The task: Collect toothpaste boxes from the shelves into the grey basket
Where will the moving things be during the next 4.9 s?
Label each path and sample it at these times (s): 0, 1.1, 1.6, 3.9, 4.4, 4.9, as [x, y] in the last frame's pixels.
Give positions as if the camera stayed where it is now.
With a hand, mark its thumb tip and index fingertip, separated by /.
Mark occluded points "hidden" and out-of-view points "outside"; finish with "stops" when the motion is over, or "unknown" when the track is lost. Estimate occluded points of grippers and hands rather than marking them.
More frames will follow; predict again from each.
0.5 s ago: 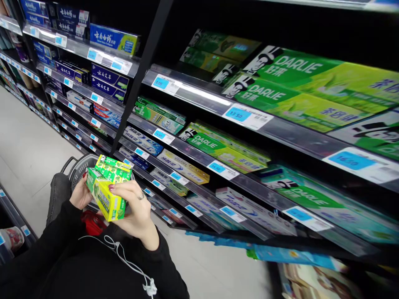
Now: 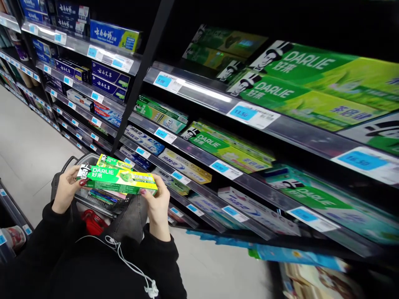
green and yellow Darlie toothpaste box: [118, 179] [114, 173] [114, 171] [112, 167] stops
left hand: [86, 180]/[87, 169] [104, 175]/[100, 166] [101, 168]/[100, 163] [105, 158]/[102, 156] [103, 157]/[102, 158] [103, 156]/[101, 158]
right hand: [139, 186]/[143, 176] [122, 184]/[127, 178] [124, 180]/[128, 174] [123, 167]/[123, 165] stops

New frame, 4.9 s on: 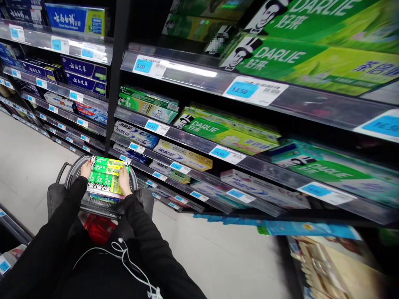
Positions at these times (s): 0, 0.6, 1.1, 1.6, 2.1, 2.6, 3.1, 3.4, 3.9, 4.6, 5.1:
green and yellow Darlie toothpaste box: [107, 169] [106, 169] [106, 169] [106, 169] [102, 176] [111, 226] [126, 258] [95, 188] [91, 173] stops
green and yellow Darlie toothpaste box: [110, 162] [110, 162] [110, 162] [106, 163] [101, 166] [114, 220] [129, 247] [121, 190] [108, 162] [105, 159] [106, 159]
right hand: [117, 167]/[120, 163] [117, 167]/[120, 163] [109, 174]/[113, 157] [109, 178]/[107, 159] [111, 184]/[109, 166] [116, 239]/[112, 211] [122, 241]/[112, 236] [122, 193]/[119, 183] [115, 168]/[114, 160] [112, 165]/[109, 157] [112, 164]/[109, 156]

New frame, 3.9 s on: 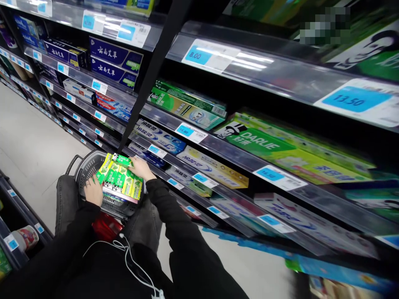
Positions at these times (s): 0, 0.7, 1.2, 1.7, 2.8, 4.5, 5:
green and yellow Darlie toothpaste box: [104, 169] [106, 169] [106, 169] [115, 166] [122, 167] hidden hidden
left hand: [101, 184]/[94, 175] [108, 181]/[101, 177] [107, 181]/[100, 179] [106, 175]/[110, 166] [110, 170]/[117, 152] unknown
right hand: [129, 168]/[129, 159] [125, 164]/[123, 155] [125, 163]/[123, 154] [132, 166]/[127, 155] [131, 178]/[131, 156] unknown

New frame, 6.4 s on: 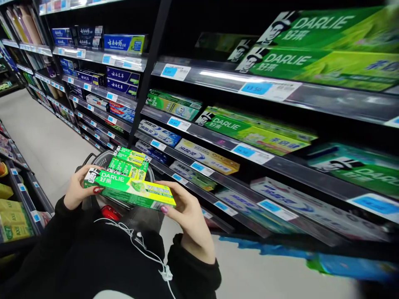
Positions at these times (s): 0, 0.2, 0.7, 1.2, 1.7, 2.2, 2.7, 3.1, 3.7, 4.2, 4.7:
green and yellow Darlie toothpaste box: [128, 188] [129, 186] [132, 175] [133, 175] [131, 161] [133, 153] [140, 143] [146, 139] [138, 148] [130, 160] [130, 158]
left hand: [102, 188]/[101, 171] [103, 177]/[103, 173] [105, 183]/[102, 171] [101, 187]/[101, 170] [113, 170]/[115, 161] [116, 170]/[117, 162] [119, 169]/[118, 159] [124, 170]/[123, 144] [120, 163]/[121, 152] [113, 166]/[112, 160] [113, 159]/[112, 156]
right hand: [157, 203]/[154, 185] [157, 188]/[147, 185] [154, 197]/[153, 183] [148, 203]/[151, 189] [140, 180]/[141, 172] [133, 174]/[134, 164] [137, 174]/[140, 161] [155, 181]/[160, 171] [142, 180]/[147, 172] [136, 176]/[141, 170] [137, 172]/[142, 170]

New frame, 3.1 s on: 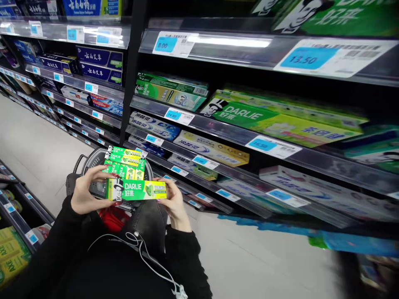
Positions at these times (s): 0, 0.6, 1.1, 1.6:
green and yellow Darlie toothpaste box: [137, 190] [127, 175] [122, 171] [121, 168]
left hand: [115, 200]/[108, 166] [110, 179]/[109, 165] [105, 172]/[103, 164] [103, 165]/[103, 160]
right hand: [155, 199]/[159, 182] [139, 189]/[143, 177] [132, 179]/[136, 171] [132, 174]/[138, 170]

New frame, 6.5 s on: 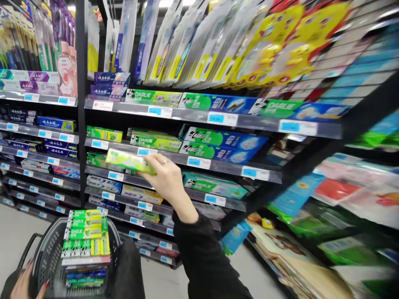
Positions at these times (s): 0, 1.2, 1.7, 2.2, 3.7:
long Darlie green tea toothpaste box: [132, 161] outside outside [106, 291] [84, 249]
right hand: [139, 168]/[140, 160] outside/[122, 284] outside/[100, 291] [142, 298]/[133, 265] [98, 259]/[100, 245]

